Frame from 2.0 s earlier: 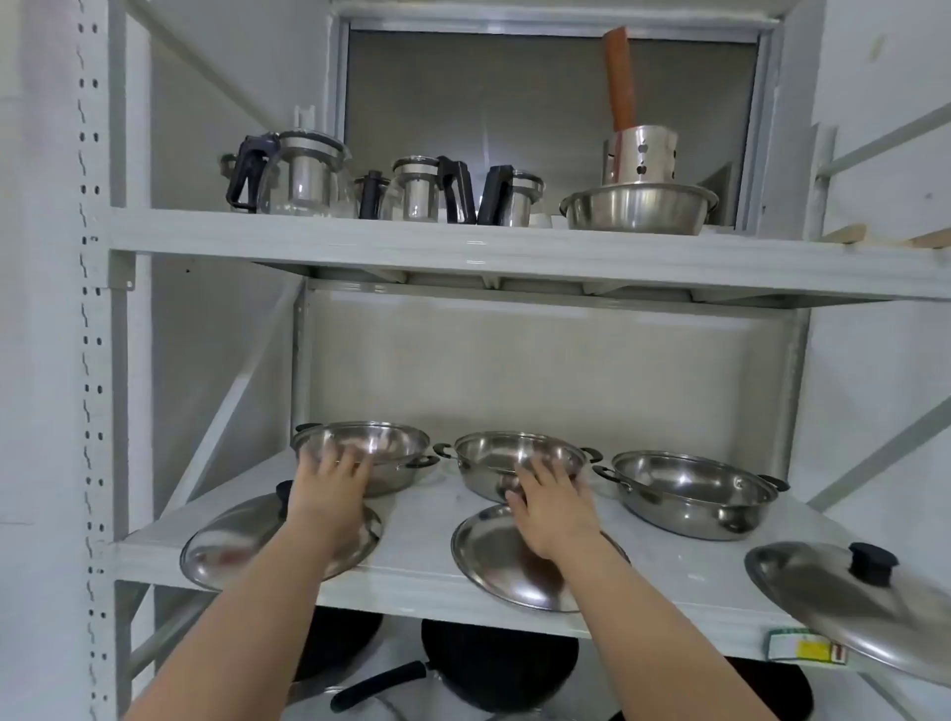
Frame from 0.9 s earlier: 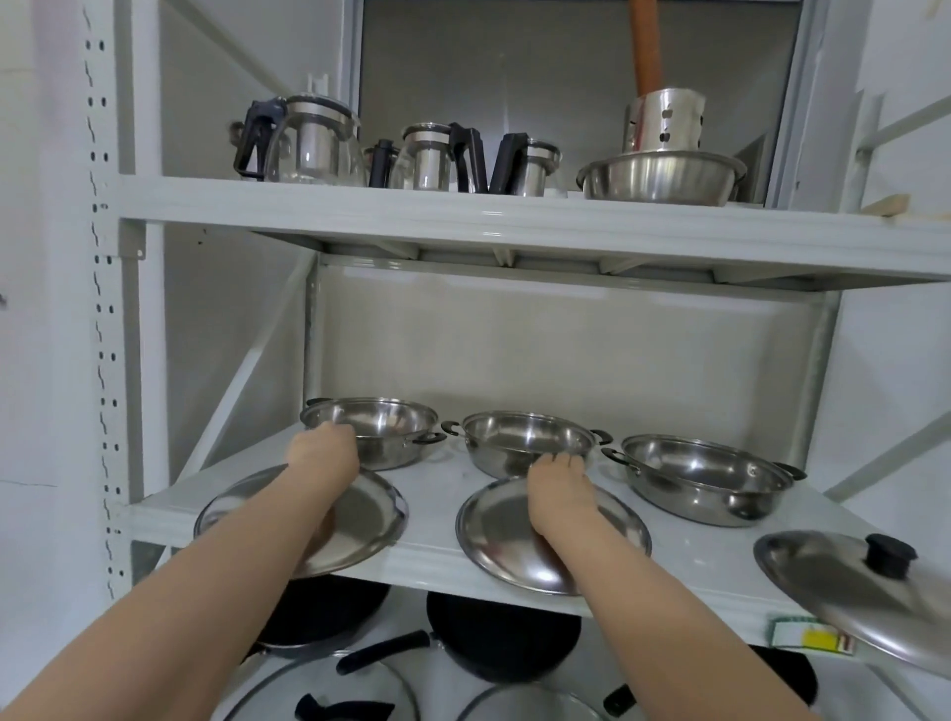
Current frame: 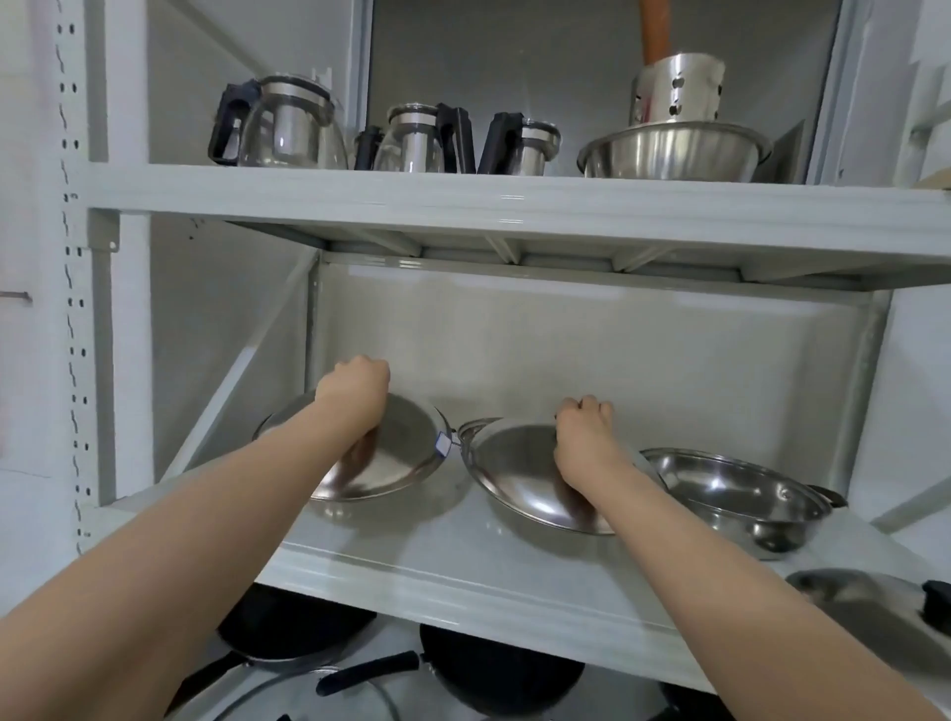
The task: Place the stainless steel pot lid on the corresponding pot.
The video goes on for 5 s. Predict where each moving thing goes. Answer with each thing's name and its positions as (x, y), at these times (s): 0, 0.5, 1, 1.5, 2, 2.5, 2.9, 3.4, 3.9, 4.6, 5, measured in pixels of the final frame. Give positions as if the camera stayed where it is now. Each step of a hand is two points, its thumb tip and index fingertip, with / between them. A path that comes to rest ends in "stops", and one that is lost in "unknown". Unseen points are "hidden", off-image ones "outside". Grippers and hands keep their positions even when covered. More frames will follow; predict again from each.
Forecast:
stainless steel lid with black knob and sticker: (357, 446) (368, 410) (368, 418) (365, 418) (363, 419) (362, 418) (363, 418) (379, 416) stops
stainless steel lid with black knob: (562, 476) (529, 436) (534, 437) (528, 441) (531, 441) (531, 441) (533, 441) (524, 439) stops
stainless steel lid with black knob: (899, 632) (899, 632) (899, 632) (899, 632) (899, 632) (899, 632) (899, 632) (899, 632) (899, 632) outside (927, 706)
left hand: (356, 390)/(367, 388) (372, 372)/(382, 371) (367, 383)/(379, 383) (364, 390)/(373, 391) (363, 391)/(372, 394) (362, 393)/(374, 396) (364, 387)/(373, 388) (427, 384)/(437, 376) (611, 449)/(619, 440) (625, 469)/(632, 463) (628, 464)/(634, 457)
right hand: (579, 436)/(569, 414) (543, 403)/(534, 390) (541, 408)/(537, 401) (534, 411)/(530, 405) (537, 413)/(531, 404) (536, 412)/(531, 404) (535, 412)/(531, 404) (526, 400)/(535, 393) (681, 441)/(691, 440) (927, 607)/(914, 598) (912, 590)/(905, 583)

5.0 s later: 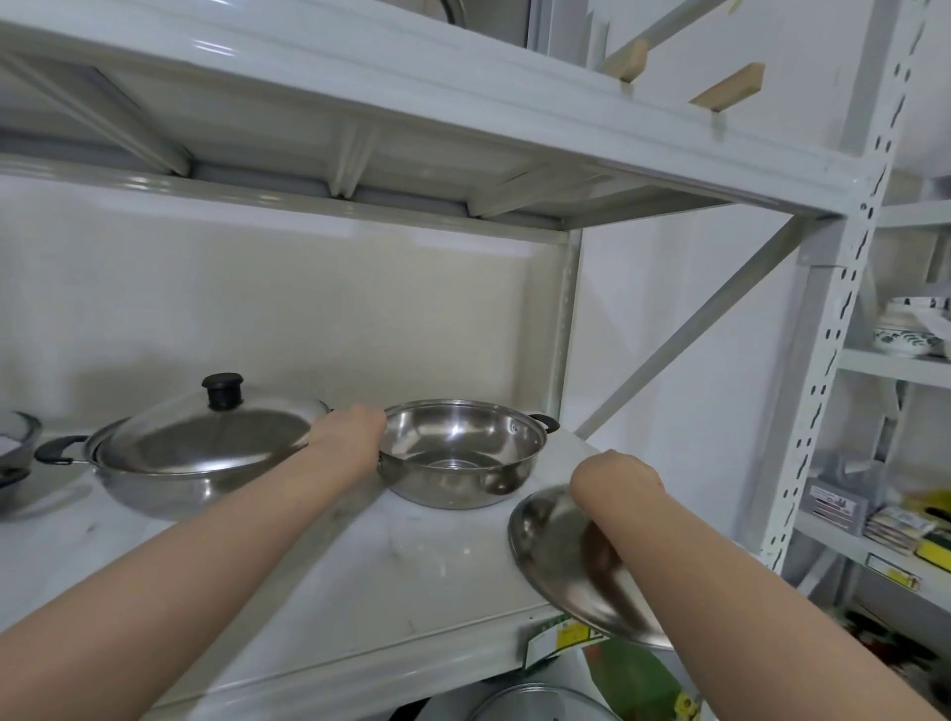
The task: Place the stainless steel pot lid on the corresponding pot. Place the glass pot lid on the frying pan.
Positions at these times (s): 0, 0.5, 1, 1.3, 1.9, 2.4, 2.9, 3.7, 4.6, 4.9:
stainless steel lid with black knob: (612, 565) (617, 476) (463, 422) (454, 421) (454, 430) (453, 433) (452, 433) (463, 426) stops
left hand: (353, 437)/(364, 425) (352, 453)/(357, 434) (354, 460)/(351, 439) (361, 462)/(352, 435) (364, 465)/(352, 435) (361, 461)/(346, 438) (365, 463)/(352, 433) (316, 486)/(302, 468) unknown
right hand: (605, 502)/(599, 493) (610, 408)/(617, 418) (480, 372)/(473, 355) (458, 373)/(451, 365) (458, 382)/(449, 378) (457, 385)/(448, 381) (441, 389)/(453, 391) (386, 432)/(392, 418) outside outside

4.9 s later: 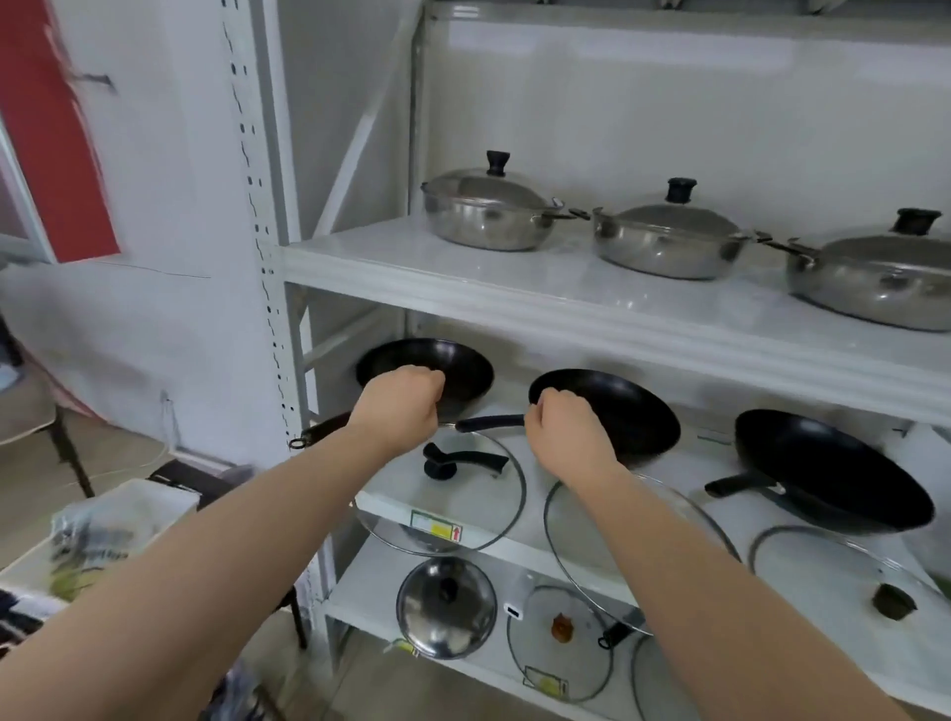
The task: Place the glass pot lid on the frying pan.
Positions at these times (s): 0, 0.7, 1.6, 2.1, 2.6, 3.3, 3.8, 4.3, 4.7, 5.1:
glass lid with black handle: (438, 485) (434, 508) (460, 555) (477, 577) (498, 519) (465, 382) (444, 376) (440, 383) stops
dark frying pan with wooden handle: (428, 372) (428, 372) (418, 411) (413, 415) (400, 413) (423, 378) (431, 386) stops
left hand: (422, 398)/(429, 400) (370, 422)/(364, 404) (356, 452)/(357, 432) (347, 485)/(355, 464) (333, 485)/(340, 467) (370, 424)/(370, 417) (394, 432)/(386, 430) (386, 431)/(390, 427) (384, 433)/(388, 428) (384, 423)/(389, 422)
right hand: (536, 401)/(544, 417) (437, 461)/(452, 448) (453, 500)/(468, 484) (489, 547)/(510, 524) (500, 476)/(519, 457) (462, 345)/(479, 351) (449, 356)/(456, 345) (443, 359)/(448, 347) (440, 354)/(440, 349) (449, 352)/(442, 348)

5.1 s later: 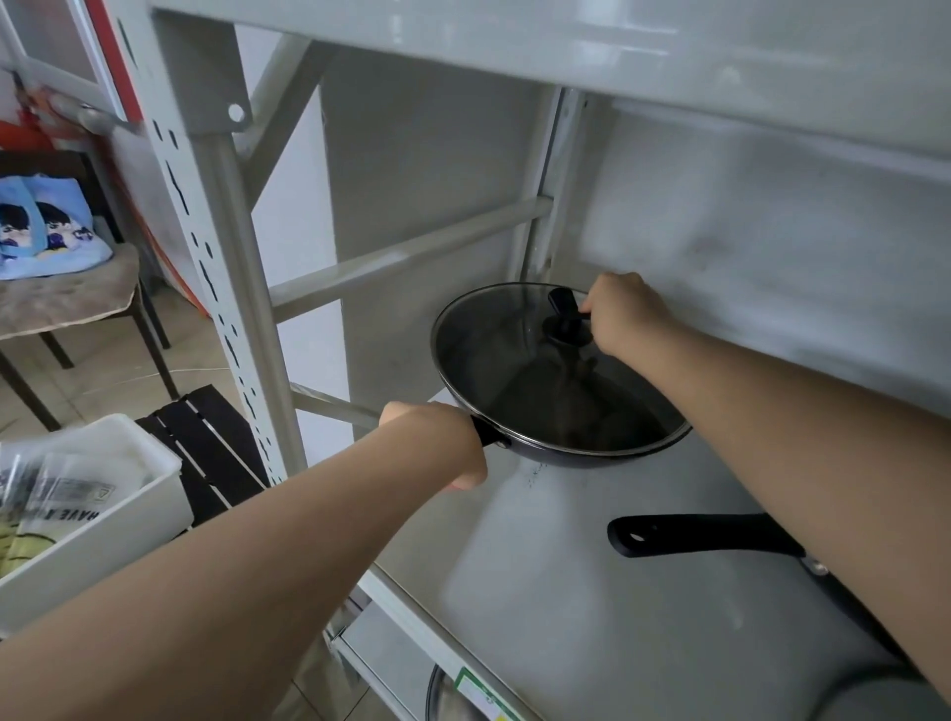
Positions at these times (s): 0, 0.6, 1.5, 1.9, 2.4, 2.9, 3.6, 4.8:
glass lid with black handle: (562, 369) (551, 365) (538, 349) stops
dark frying pan with wooden handle: (559, 384) (549, 380) (529, 367) stops
large glass lid with brown knob: (877, 699) (877, 699) (877, 699) outside outside outside outside (865, 673)
black wok with long black handle: (869, 610) (869, 610) (869, 610) outside outside outside (876, 670) (865, 691)
left hand: (445, 452)/(457, 454) (463, 453)/(461, 428) (773, 564)/(714, 524) (791, 609)/(751, 578) (750, 677)/(715, 633) outside outside/(614, 719) (570, 573)/(569, 564)
right hand: (608, 320)/(594, 308) (617, 356)/(620, 315) outside outside outside unknown

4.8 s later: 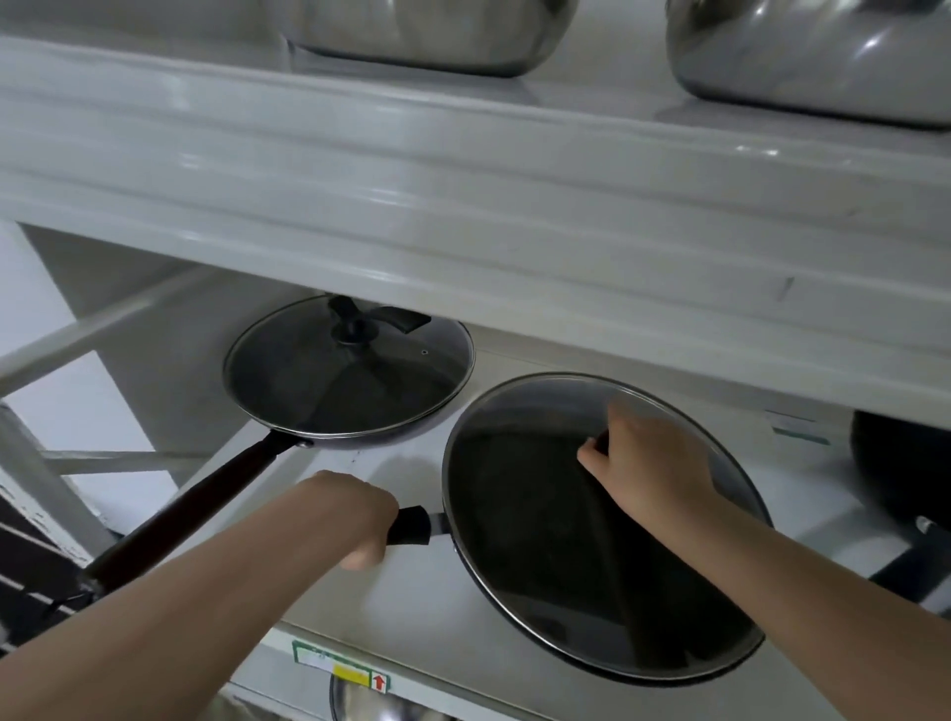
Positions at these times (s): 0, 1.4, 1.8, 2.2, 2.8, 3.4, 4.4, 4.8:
black wok with long black handle: (602, 535) (586, 518) stops
black wok with black handle: (909, 468) (909, 468) outside outside outside outside outside outside
left hand: (352, 531)/(363, 525) outside (914, 590)/(917, 528) (934, 629)/(937, 597) outside/(948, 661) outside/(840, 718) (796, 664)/(780, 621) (816, 673)/(797, 633)
right hand: (591, 427)/(611, 419) outside outside outside outside outside outside outside

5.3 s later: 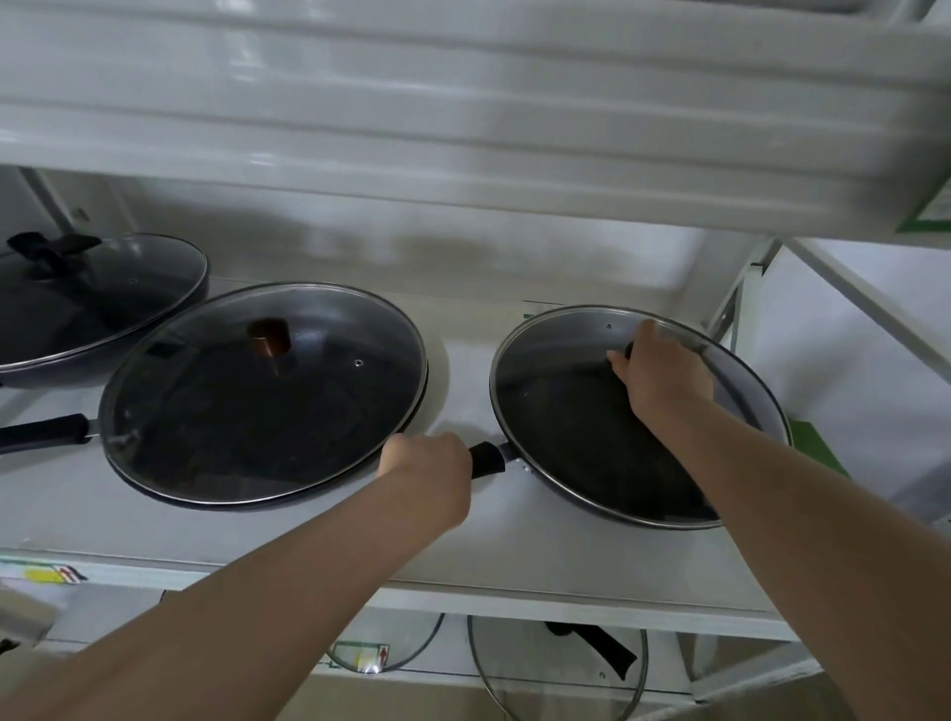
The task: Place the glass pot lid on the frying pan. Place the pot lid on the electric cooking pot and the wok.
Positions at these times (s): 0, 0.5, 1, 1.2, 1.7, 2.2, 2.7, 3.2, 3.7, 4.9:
glass lid with brown knob: (640, 415) (637, 415) (607, 434) (607, 434) (607, 434) hidden hidden hidden hidden hidden
black wok with black handle: (637, 425) (638, 424) (529, 422) stops
small stainless steel lid with black knob: hidden hidden hidden (236, 596) (236, 596) (236, 596) (236, 596) (232, 598) (213, 620) (164, 637)
small glass lid with amber knob: (380, 636) (380, 636) (380, 636) (380, 636) (380, 636) (380, 636) (380, 636) (380, 636) (362, 628) (350, 687)
left hand: (435, 473)/(442, 446) (438, 479)/(438, 440) (328, 503)/(329, 498) (179, 602)/(204, 617) (159, 656)/(174, 651) (181, 605)/(187, 589) (230, 569)/(229, 560) (236, 565)/(231, 558) (222, 581)/(214, 573) (172, 601)/(162, 580)
right hand: (615, 348)/(644, 343) (614, 369)/(649, 333) (361, 428)/(373, 442) (271, 523)/(288, 566) (212, 647)/(235, 664) (309, 570)/(323, 577) (317, 553)/(331, 569) (371, 569)/(387, 549) (358, 590)/(367, 592) (358, 658)/(364, 655)

